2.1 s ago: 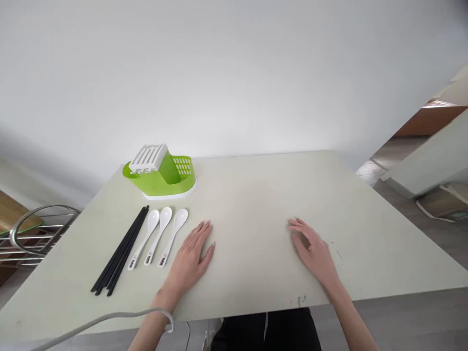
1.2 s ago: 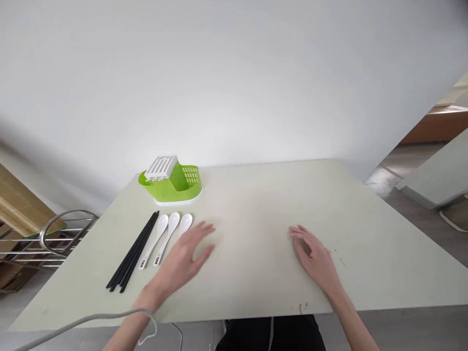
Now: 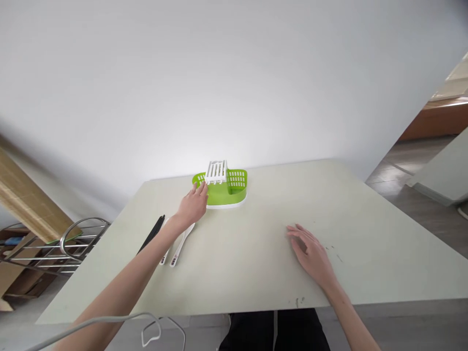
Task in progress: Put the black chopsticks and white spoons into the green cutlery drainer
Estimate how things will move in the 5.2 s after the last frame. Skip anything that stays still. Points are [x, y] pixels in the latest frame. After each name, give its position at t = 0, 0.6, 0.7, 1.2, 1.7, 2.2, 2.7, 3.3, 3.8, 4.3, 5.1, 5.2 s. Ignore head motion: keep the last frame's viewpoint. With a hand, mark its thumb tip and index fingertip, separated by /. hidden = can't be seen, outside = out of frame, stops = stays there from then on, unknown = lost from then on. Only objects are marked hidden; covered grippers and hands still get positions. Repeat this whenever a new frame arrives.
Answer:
green cutlery drainer: [221, 188] [246, 183] [251, 182] [256, 180] stops
pair of black chopsticks: [151, 234] [151, 234] [151, 234] [151, 234] [151, 234] [148, 240] [142, 236] [214, 231] [226, 232] [231, 232] [221, 242] [221, 242]
pair of black chopsticks: [154, 233] [154, 233] [154, 233] [154, 233] [154, 233] [150, 241] [143, 235] [215, 231] [229, 232] [233, 232] [228, 242] [228, 242]
pair of black chopsticks: [157, 231] [157, 231] [157, 231] [157, 231] [157, 231] [152, 241] [144, 236] [215, 232] [231, 232] [234, 233] [230, 247] [230, 247]
three white spoons: [178, 248] [178, 248] [178, 248] [178, 248] [178, 248] [178, 248] [178, 248] [178, 248] [178, 248] [178, 248] [178, 248] [180, 229]
left hand: [205, 197]/[208, 186] [229, 196]/[237, 176] [235, 193]/[242, 173] [215, 195]/[214, 179] [151, 247]/[136, 243] [146, 255]/[141, 247] [136, 249]/[136, 242] [210, 241]/[211, 240] [222, 244]/[222, 241] [230, 242]/[228, 238] [181, 248]/[159, 237] [180, 248]/[159, 238]

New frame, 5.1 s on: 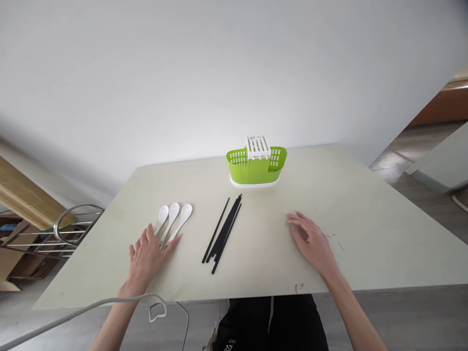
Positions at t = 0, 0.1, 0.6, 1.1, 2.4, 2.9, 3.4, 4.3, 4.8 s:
three white spoons: [172, 218] [172, 219] [173, 219] [183, 217] [270, 219] [268, 220] stops
left hand: [176, 236]/[152, 225] [175, 236]/[152, 226] [176, 229]/[163, 229] [181, 227]/[179, 231] [264, 233]/[258, 228] [260, 241]/[256, 231] [251, 238]/[254, 231] [260, 239]/[261, 228] [229, 219]/[229, 214]

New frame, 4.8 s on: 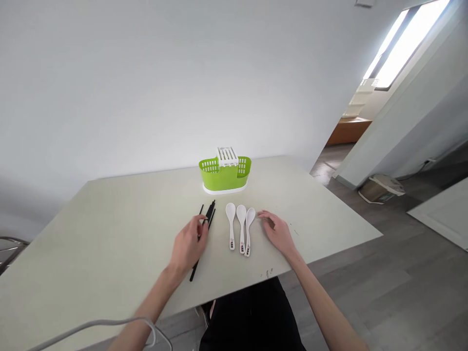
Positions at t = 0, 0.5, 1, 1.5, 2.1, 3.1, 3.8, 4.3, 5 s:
pair of black chopsticks: [197, 222] [197, 222] [197, 222] [197, 222] [197, 222] [193, 235] [183, 226] [180, 227] [167, 218]
left hand: [206, 224]/[206, 220] [190, 233]/[189, 230] [193, 237]/[189, 232] [193, 237]/[189, 233] [194, 236]/[189, 232] [193, 235]/[189, 230] [186, 219]/[187, 212] [186, 223]/[185, 213] [169, 219]/[171, 213]
right hand: [266, 222]/[259, 219] [267, 223]/[259, 218] [257, 196]/[253, 182] [240, 189]/[235, 178] [242, 197]/[238, 186] [277, 200]/[275, 200] stops

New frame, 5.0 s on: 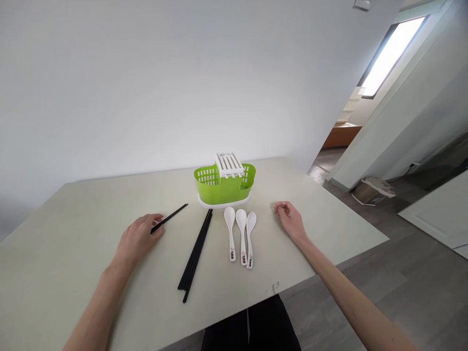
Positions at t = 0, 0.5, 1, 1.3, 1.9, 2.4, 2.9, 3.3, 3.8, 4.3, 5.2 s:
pair of black chopsticks: [157, 226] [149, 226] [150, 228] [150, 225] [156, 227] [156, 223] [108, 227] [111, 233] [129, 231] [187, 244] [202, 237]
left hand: [160, 227]/[162, 220] [156, 224]/[160, 219] [155, 224]/[153, 224] [152, 228]/[157, 221] [163, 223]/[163, 223] [165, 219]/[165, 220] [121, 211]/[114, 239] [120, 220]/[118, 249] [134, 212]/[136, 234] [184, 212]/[188, 236] [209, 234]/[213, 240]
right hand: [279, 207]/[276, 207] [278, 208]/[275, 208] [278, 208]/[275, 208] [278, 209]/[275, 209] [277, 208]/[274, 209] [277, 209]/[274, 209] [278, 210]/[275, 209] [278, 211]/[275, 210] [282, 210]/[278, 208] [217, 265]/[210, 256] [237, 257]/[223, 265]

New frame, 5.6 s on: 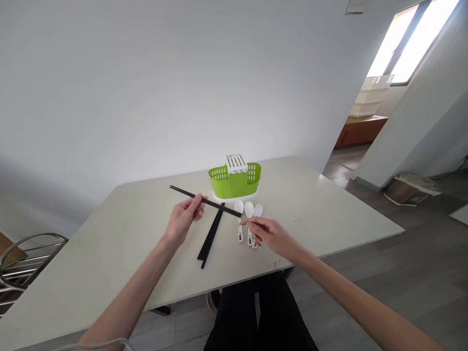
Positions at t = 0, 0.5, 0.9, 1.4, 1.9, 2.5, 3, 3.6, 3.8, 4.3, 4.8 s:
pair of black chopsticks: [205, 201] [198, 155] [221, 161] stops
pair of black chopsticks: [211, 234] [211, 234] [211, 234] [211, 234] [211, 234] [208, 231] [195, 219] [183, 151] [195, 141] [212, 158] [215, 161]
left hand: [204, 193]/[207, 202] [203, 151]/[202, 160] [227, 167]/[218, 171] [222, 165]/[217, 170] [215, 199]/[209, 204] [212, 224]/[208, 225] [191, 225]/[190, 229] [189, 157]/[183, 159] [200, 145]/[195, 147] [216, 162]/[211, 162] [218, 165]/[214, 166]
right hand: [247, 223]/[240, 227] [298, 210]/[294, 213] stops

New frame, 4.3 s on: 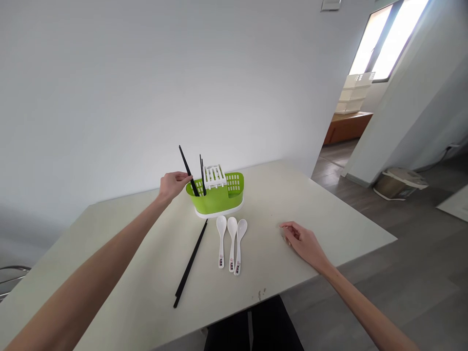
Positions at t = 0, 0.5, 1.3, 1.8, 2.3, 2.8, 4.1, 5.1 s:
pair of black chopsticks: [189, 174] [194, 176] [202, 178] stops
pair of black chopsticks: [191, 262] [191, 262] [191, 262] [191, 262] [175, 250] [151, 222] [143, 242] [193, 177]
left hand: [194, 178]/[189, 178] [197, 180]/[194, 181] [192, 175]/[190, 178] [194, 247]/[187, 250] [171, 258]/[169, 263] [161, 227]/[158, 228] [156, 242]/[154, 241] [202, 179]/[194, 179]

